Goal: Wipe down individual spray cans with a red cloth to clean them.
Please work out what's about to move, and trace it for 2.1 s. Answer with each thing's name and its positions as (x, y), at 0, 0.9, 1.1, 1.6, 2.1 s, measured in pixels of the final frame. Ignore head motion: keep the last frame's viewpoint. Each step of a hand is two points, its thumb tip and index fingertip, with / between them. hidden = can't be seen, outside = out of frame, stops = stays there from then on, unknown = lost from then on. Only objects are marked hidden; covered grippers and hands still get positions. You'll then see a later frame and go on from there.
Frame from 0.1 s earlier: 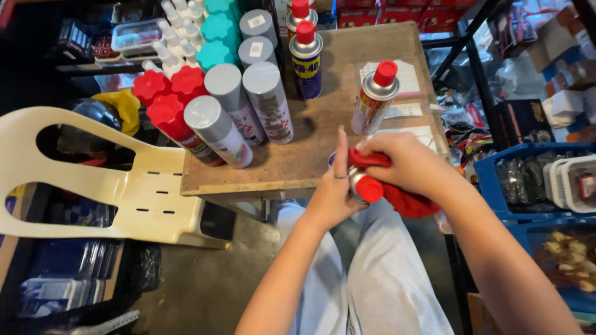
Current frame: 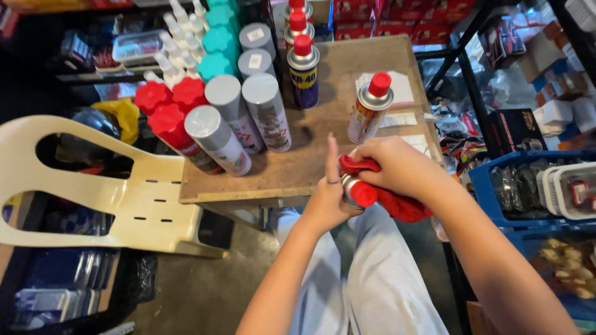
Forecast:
spray can with red cap: (356, 188) (333, 188) stops
red cloth: (389, 194) (358, 184) (362, 185) (353, 186) (357, 196)
left hand: (360, 207)/(327, 143) (355, 204)/(333, 165) (348, 200)/(333, 167) (351, 199)/(332, 165) (354, 197)/(333, 165)
right hand: (361, 176)/(356, 163) (359, 163)/(349, 159) (365, 166)/(355, 165) (353, 172)/(345, 170) (360, 173)/(351, 179)

